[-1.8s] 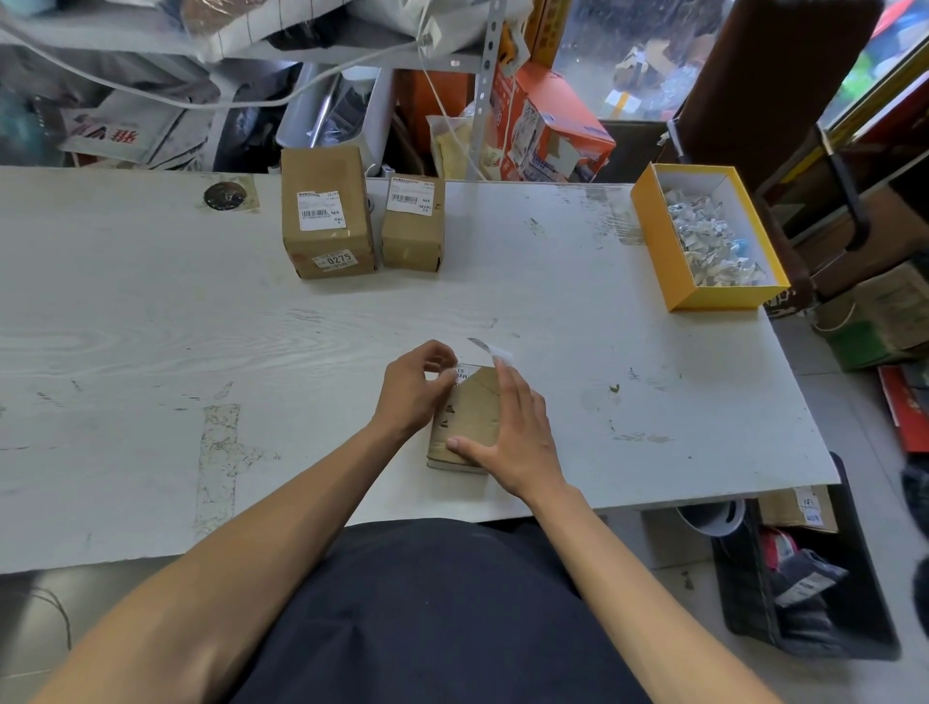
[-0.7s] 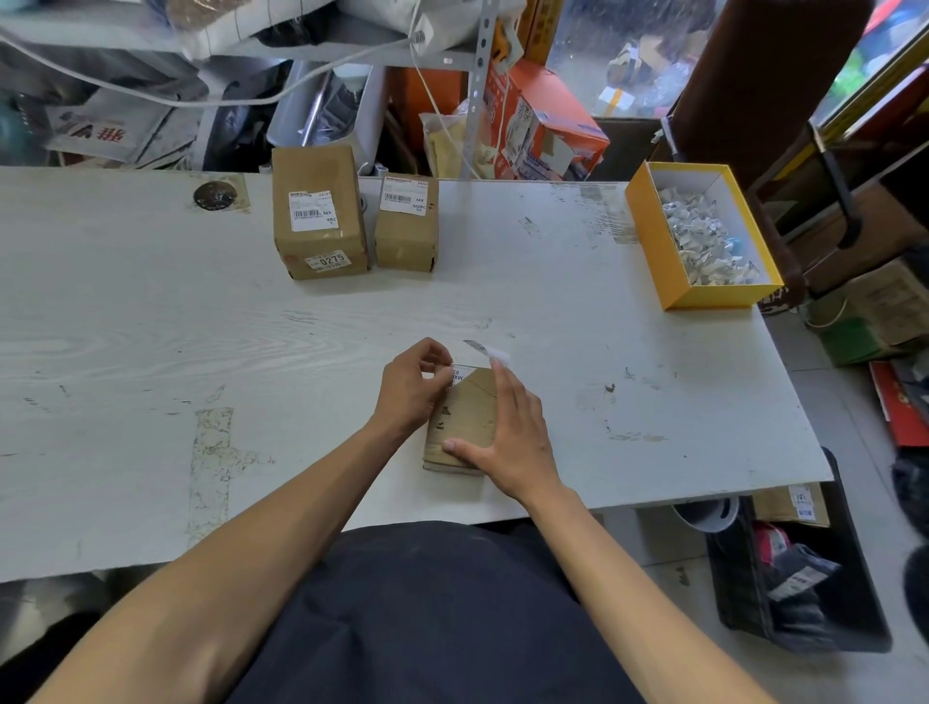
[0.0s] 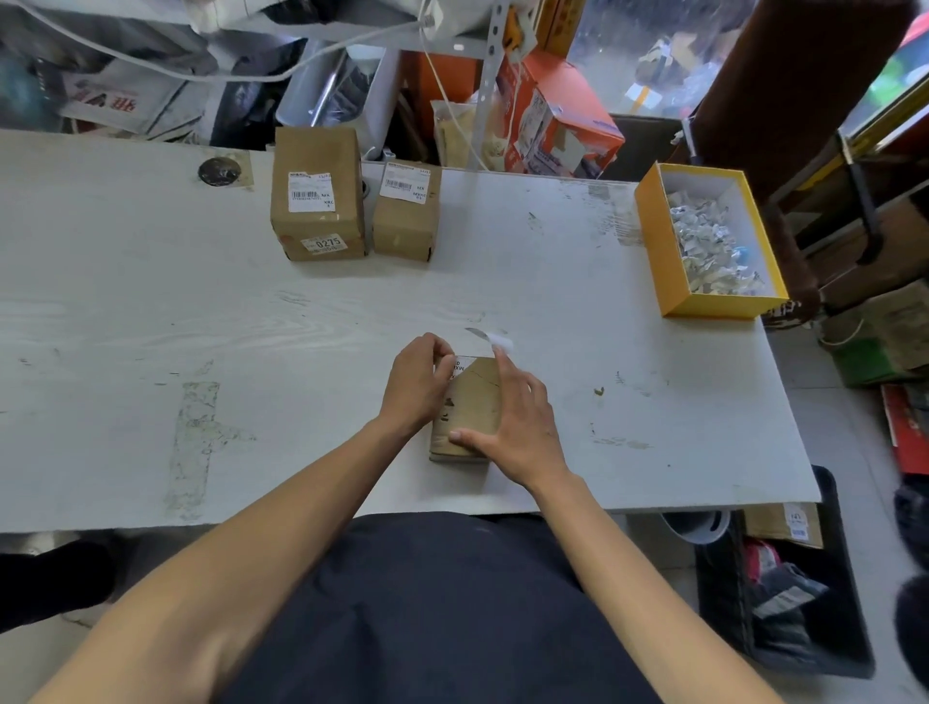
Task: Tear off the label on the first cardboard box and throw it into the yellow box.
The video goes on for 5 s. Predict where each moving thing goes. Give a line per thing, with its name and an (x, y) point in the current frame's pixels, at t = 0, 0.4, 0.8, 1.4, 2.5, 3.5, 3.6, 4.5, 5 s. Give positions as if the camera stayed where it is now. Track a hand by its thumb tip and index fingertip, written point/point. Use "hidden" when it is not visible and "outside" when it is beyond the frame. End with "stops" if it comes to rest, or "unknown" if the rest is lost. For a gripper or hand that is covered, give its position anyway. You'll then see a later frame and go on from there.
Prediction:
small cardboard box with black marks: (467, 409) (492, 409) (499, 406) stops
left hand: (446, 358)/(450, 361) (465, 361)/(468, 365) (465, 360)/(468, 364) (463, 360)/(468, 364) (459, 363)/(471, 357) (474, 362)/(478, 360) stops
right hand: (449, 434)/(500, 344) (480, 437)/(517, 344) (490, 433)/(516, 341) stops

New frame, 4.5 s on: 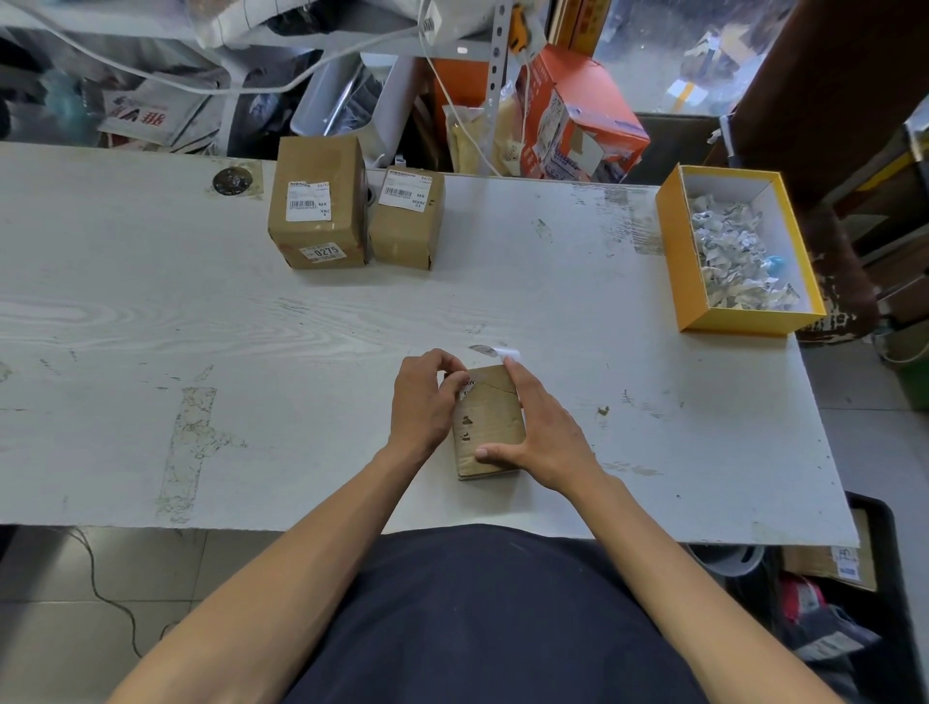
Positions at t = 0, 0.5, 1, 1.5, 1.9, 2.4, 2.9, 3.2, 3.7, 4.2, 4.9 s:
small cardboard box with black marks: (488, 420) (488, 420) (486, 421) (481, 417) (469, 416) (464, 427) (466, 424) (456, 415) stops
larger torn white label piece: (496, 351) (496, 351) (496, 350) (498, 345) (490, 343) (487, 310) (481, 303) (476, 293) (480, 319) (461, 330) (469, 311)
small white label corner scrap: (467, 388) (468, 384) (469, 369) (434, 340) (439, 355) (446, 366) (453, 358) (457, 354) (450, 301) hidden hidden
left hand: (461, 375)/(463, 376) (460, 371)/(463, 374) (455, 362)/(459, 366) (433, 356)/(428, 341) (477, 458)/(439, 352) (462, 374)/(448, 356) (474, 385)/(449, 372) (448, 343)/(444, 359) (448, 303)/(442, 295) (461, 306)/(456, 301) (463, 294)/(458, 291)
right hand: (473, 453)/(506, 356) (473, 454)/(506, 355) (472, 455)/(506, 356) (468, 450)/(506, 349) (462, 460)/(502, 348) (469, 391)/(501, 312) (470, 379)/(497, 305) (471, 359)/(488, 292) (489, 306)/(489, 297) (477, 302)/(473, 301) (481, 305)/(489, 314)

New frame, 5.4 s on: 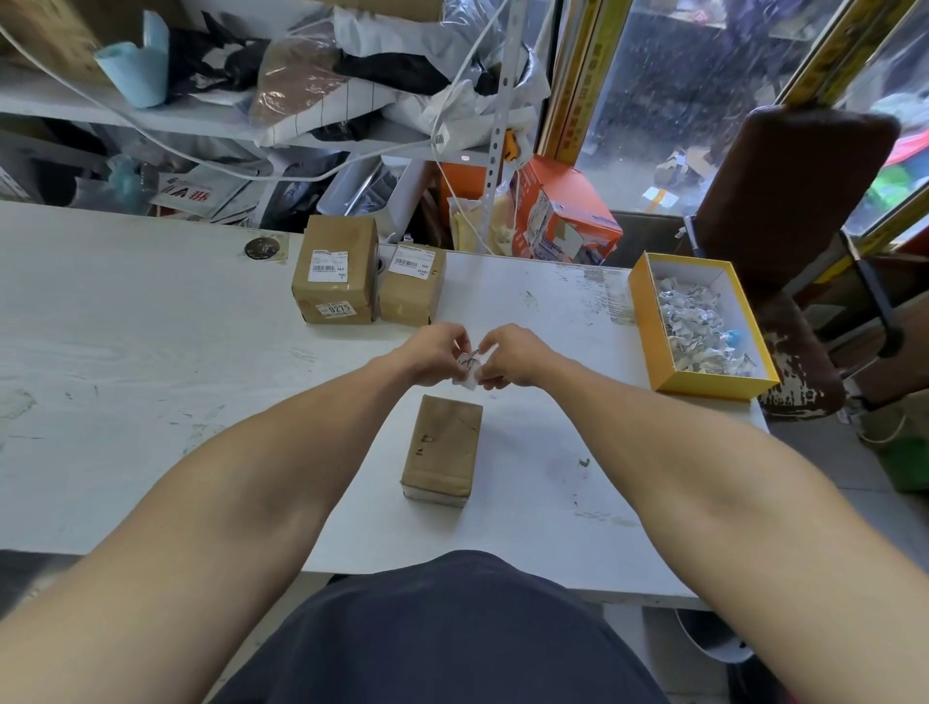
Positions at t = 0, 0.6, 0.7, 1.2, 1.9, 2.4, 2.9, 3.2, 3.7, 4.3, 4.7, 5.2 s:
larger torn white label piece: (473, 366) (478, 368) (479, 372) (478, 373) (476, 373) (472, 369) (463, 376) (464, 366) (473, 358) (538, 359) hidden hidden
left hand: (463, 378)/(465, 357) (472, 372)/(476, 352) (472, 366)/(471, 353) (477, 373)/(469, 368) (472, 379)/(467, 374) (468, 385)/(469, 365) (458, 368)/(456, 374) (467, 362)/(459, 369) (474, 354)/(458, 362) (541, 376)/(535, 354) (688, 294)/(678, 295) (727, 259)/(735, 257)
right hand: (481, 374)/(480, 356) (485, 363)/(490, 369) (486, 366)/(490, 372) (472, 386)/(482, 386) (482, 372)/(483, 372) (469, 368)/(476, 371) (472, 378)/(469, 387) (468, 370)/(472, 372) (483, 355)/(475, 364) (596, 365)/(584, 371) (728, 308)/(718, 303) (759, 272)/(751, 273)

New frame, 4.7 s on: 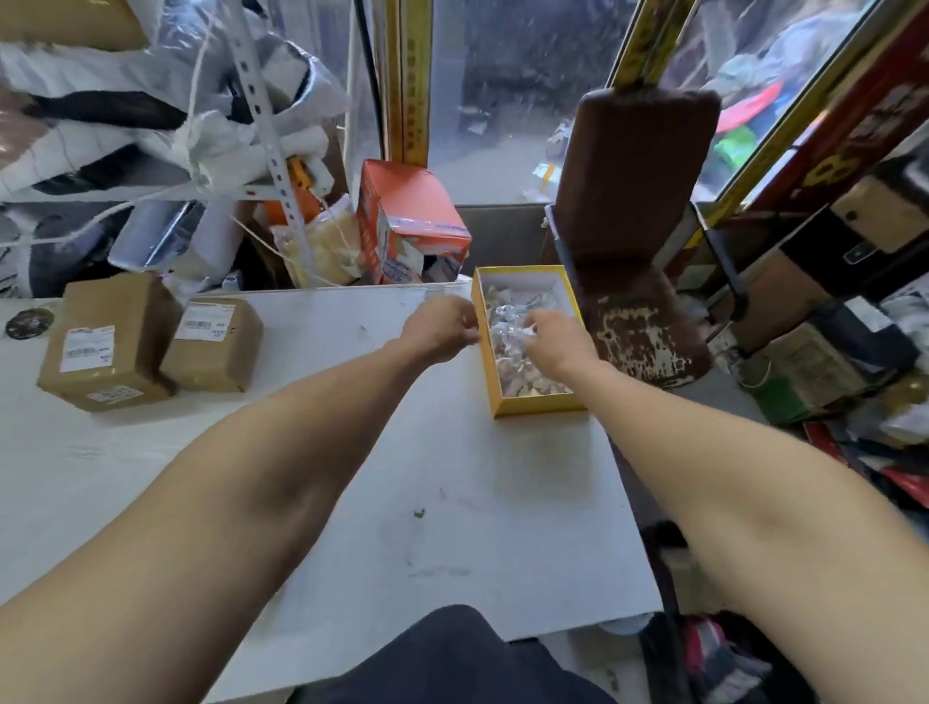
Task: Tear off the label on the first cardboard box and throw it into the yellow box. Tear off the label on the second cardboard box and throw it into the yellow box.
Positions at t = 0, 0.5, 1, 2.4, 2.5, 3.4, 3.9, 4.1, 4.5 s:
small cardboard box with black marks: hidden hidden hidden (253, 545) (256, 542) (326, 316) (327, 324) (327, 311) (327, 324)
left hand: (483, 331)/(476, 331) (535, 277)/(543, 274) (557, 274)/(549, 271) (193, 639)/(219, 488) (212, 624)/(236, 481) (300, 342)/(301, 307) (305, 363)/(291, 299) (255, 376)/(227, 293) (185, 373)/(181, 313)
right hand: (528, 337)/(524, 329) (567, 287)/(564, 286) (577, 291)/(571, 296) (227, 606)/(256, 501) (230, 610)/(255, 508) (328, 338)/(333, 307) (321, 340)/(330, 293) (275, 361)/(280, 295) (204, 384)/(212, 327)

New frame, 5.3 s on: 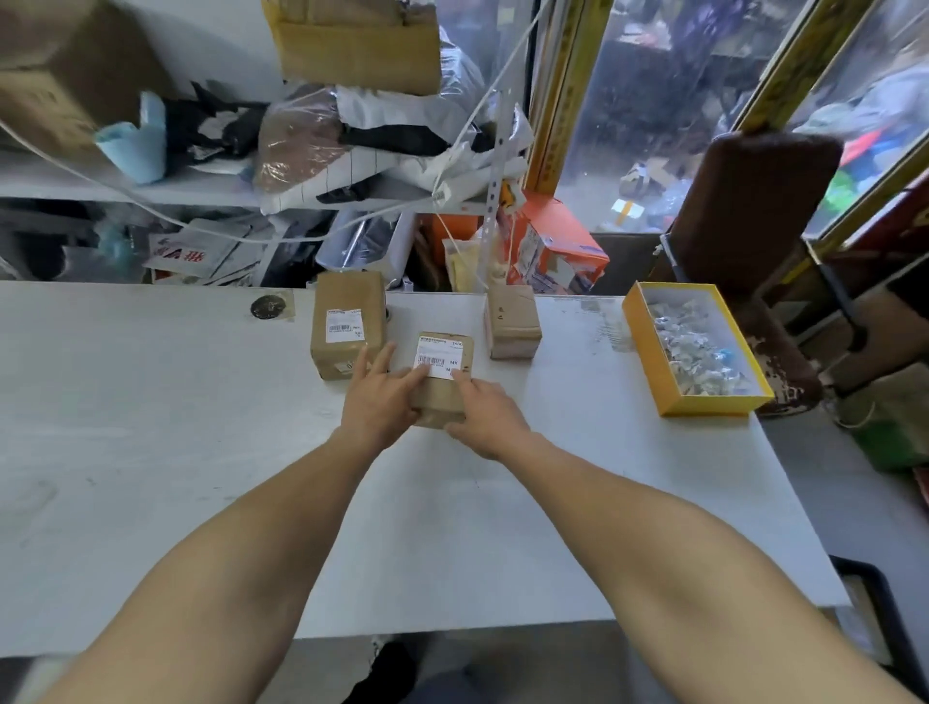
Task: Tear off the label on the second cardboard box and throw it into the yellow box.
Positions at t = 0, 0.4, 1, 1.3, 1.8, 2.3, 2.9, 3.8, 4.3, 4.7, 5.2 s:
small taped cardboard box: (441, 377) (448, 460) (445, 501) stops
white barcode label: (438, 357) (445, 444) (441, 483) stops
left hand: (418, 407)/(427, 359) (431, 519)/(433, 460) (418, 570)/(419, 504) (430, 516)/(423, 486) (440, 517)/(435, 468) (442, 518)/(435, 468) (443, 518)/(436, 467) (442, 519)/(436, 468) (438, 518)/(436, 467) (438, 518)/(436, 466) (431, 528)/(417, 442)
right hand: (449, 421)/(458, 368) (446, 520)/(467, 460) (446, 543)/(456, 498) (464, 498)/(461, 492) (464, 481)/(459, 459) (466, 472)/(461, 466) (467, 471)/(463, 470) (466, 464)/(465, 468) (458, 473)/(454, 468) stops

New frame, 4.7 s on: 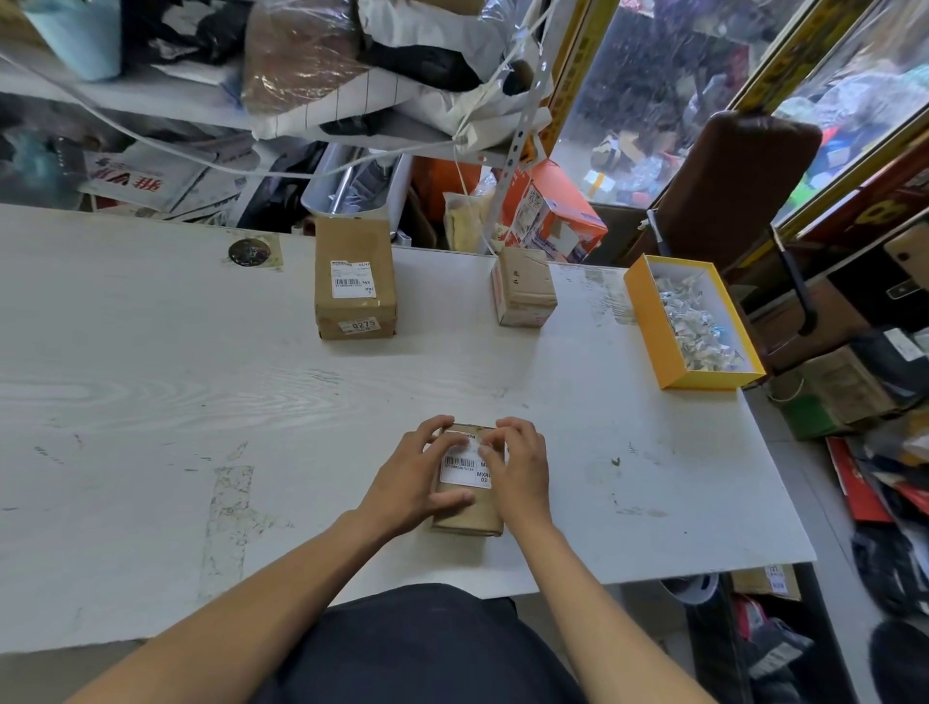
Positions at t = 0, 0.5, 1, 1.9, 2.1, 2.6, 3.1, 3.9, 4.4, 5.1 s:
left hand: (476, 493)/(465, 437) (467, 503)/(446, 412) stops

